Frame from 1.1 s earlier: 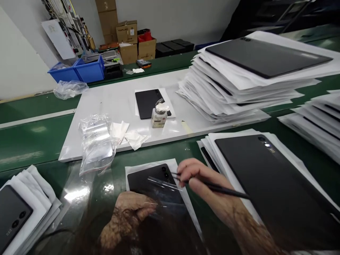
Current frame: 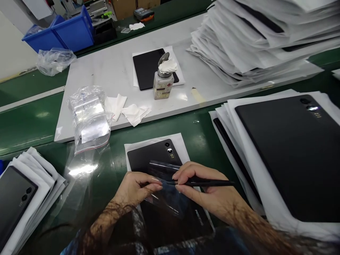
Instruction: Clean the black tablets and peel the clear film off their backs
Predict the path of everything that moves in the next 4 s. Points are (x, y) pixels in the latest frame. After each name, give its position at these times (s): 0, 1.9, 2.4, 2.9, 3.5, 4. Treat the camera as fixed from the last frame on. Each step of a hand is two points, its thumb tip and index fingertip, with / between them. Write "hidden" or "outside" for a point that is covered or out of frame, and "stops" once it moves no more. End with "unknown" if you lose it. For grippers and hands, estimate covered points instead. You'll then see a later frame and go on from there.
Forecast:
black tweezers: (200, 183) (199, 146) (198, 147) (212, 151) (210, 189) (210, 188)
right hand: (173, 181)/(177, 186) (173, 140)/(182, 147) (173, 141)/(182, 147) (184, 149)/(194, 152) (180, 191)/(185, 195) (180, 188)/(185, 193)

